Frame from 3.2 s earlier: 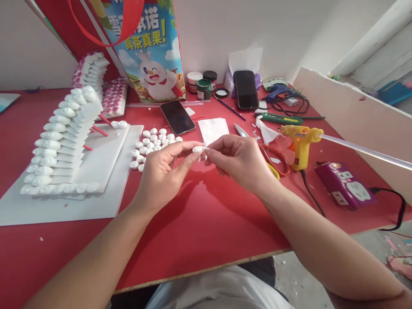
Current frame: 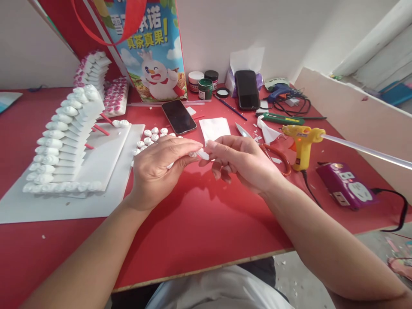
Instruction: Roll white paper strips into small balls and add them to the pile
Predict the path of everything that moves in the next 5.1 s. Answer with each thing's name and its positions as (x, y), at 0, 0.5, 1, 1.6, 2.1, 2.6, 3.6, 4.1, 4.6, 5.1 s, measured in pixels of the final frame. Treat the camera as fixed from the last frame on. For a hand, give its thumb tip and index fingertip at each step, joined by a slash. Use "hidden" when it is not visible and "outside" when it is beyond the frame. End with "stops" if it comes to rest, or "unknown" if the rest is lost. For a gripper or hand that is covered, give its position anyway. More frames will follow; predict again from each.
small white paper wad: (200, 154) (198, 153) (198, 157) (191, 157) (197, 165) (203, 162) (200, 154) (197, 144) (183, 141) (193, 142)
left hand: (198, 157)/(207, 149) (203, 159)/(205, 151) (206, 161)/(204, 154) (193, 145)/(195, 162) (200, 154)/(195, 172) (202, 157)/(199, 165) (203, 159)/(204, 153) (196, 147)/(194, 144) (181, 139)/(177, 148) (190, 145)/(190, 146)
right hand: (203, 142)/(211, 157) (205, 154)/(208, 158) (210, 158)/(205, 162) (207, 150)/(207, 145) (198, 166)/(209, 162) (212, 132)/(216, 151) (204, 155)/(207, 160) (224, 147)/(239, 159) (299, 155)/(309, 168) (293, 144)/(299, 151)

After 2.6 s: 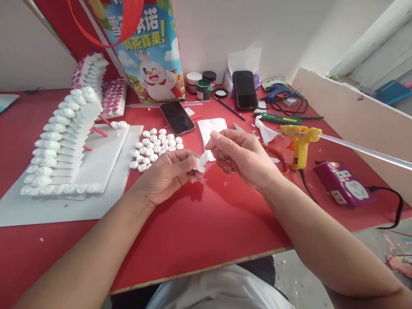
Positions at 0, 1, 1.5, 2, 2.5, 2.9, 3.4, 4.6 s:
small white paper wad: (201, 162) (198, 155) (195, 145) (181, 141) (191, 143) (186, 137) (188, 139) (191, 141)
yellow hot glue gun: (301, 139) (301, 139) (301, 139) (300, 139) (301, 134) (261, 117) (234, 144) (237, 146)
left hand: (200, 157)/(198, 165) (201, 159)/(202, 153) (194, 147)/(193, 145) (179, 140)/(176, 149) (188, 146)/(188, 146) (187, 139)/(185, 141) (189, 139)/(188, 142) (193, 142)/(191, 142)
right hand: (209, 132)/(214, 151) (202, 156)/(206, 160) (222, 147)/(237, 159) (297, 154)/(307, 167) (290, 143)/(296, 150) (245, 124)/(246, 143) (217, 151)/(226, 168) (220, 151)/(232, 171)

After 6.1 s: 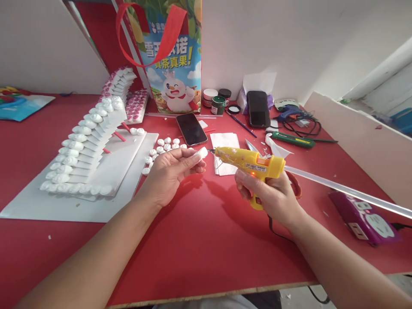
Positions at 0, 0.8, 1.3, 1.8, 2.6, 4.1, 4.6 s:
small white paper wad: (203, 153) (203, 152) (203, 154) (208, 157) (209, 157) (204, 161) (207, 165)
yellow hot glue gun: (256, 167) (250, 167) (288, 147) (311, 156) (308, 160) stops
left hand: (203, 155)/(201, 155) (205, 157)/(203, 156) (204, 157)/(200, 156) (208, 160)/(207, 158) (205, 159)/(205, 160) (208, 160)/(206, 167) (209, 161)/(203, 172)
right hand: (236, 171)/(246, 190) (233, 171)/(246, 189) (265, 149)/(267, 167) (293, 156)/(297, 169) (234, 170)/(221, 151) (227, 170)/(200, 158) (225, 175)/(199, 160)

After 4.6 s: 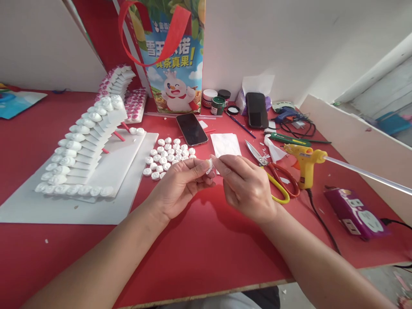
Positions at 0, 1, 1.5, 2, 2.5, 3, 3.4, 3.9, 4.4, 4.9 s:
left hand: (214, 161)/(208, 172) (212, 160)/(206, 167) (219, 174)/(206, 166) (219, 175)/(208, 168) (218, 174)/(208, 168) (219, 174)/(209, 171) (213, 165)/(207, 163) (211, 162)/(208, 158) (215, 169)/(215, 169) (210, 167)/(210, 164)
right hand: (229, 175)/(204, 160) (224, 175)/(203, 159) (227, 170)/(210, 163) (227, 174)/(207, 170) (227, 174)/(207, 170) (229, 174)/(210, 173) (227, 174)/(210, 166) (224, 167)/(214, 160) (221, 167)/(218, 170) (235, 172)/(237, 181)

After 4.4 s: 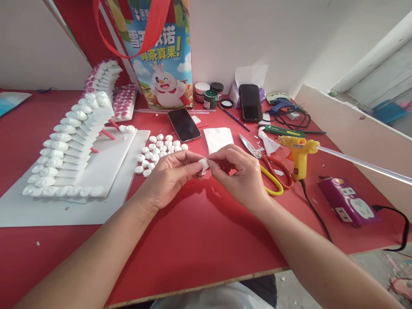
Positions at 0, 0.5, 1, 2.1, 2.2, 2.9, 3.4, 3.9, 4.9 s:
yellow hot glue gun: (299, 150) (299, 150) (299, 150) (263, 174) (262, 174) (263, 175) (262, 174) (291, 167) (304, 159)
right hand: (212, 162)/(209, 165) (226, 166)/(228, 174) (289, 165)/(307, 175) (246, 184)/(259, 205) (245, 185)/(261, 206) (246, 186)/(265, 209) (245, 186)/(265, 208) (271, 173)/(274, 183) (312, 198)/(302, 175)

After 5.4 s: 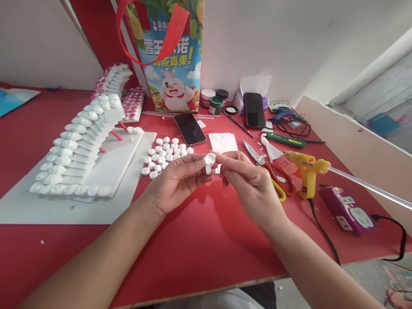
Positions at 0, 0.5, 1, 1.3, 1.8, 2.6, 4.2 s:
small white paper wad: (209, 161) (212, 167) (213, 173) (211, 175) (212, 175) (213, 170) (208, 163)
scissors with yellow and red handles: (270, 170) (270, 170) (270, 170) (270, 170) (270, 170) (270, 170) (266, 186)
left hand: (210, 161)/(210, 161) (211, 167)/(212, 168) (213, 173)/(212, 175) (212, 172)/(213, 169) (215, 171)/(214, 174) (216, 170)/(211, 166) (212, 163)/(205, 163)
right hand: (226, 169)/(207, 157) (232, 175)/(208, 165) (230, 179)/(215, 175) (220, 182)/(211, 174) (219, 182)/(214, 174) (223, 173)/(215, 167) (248, 203)/(256, 182)

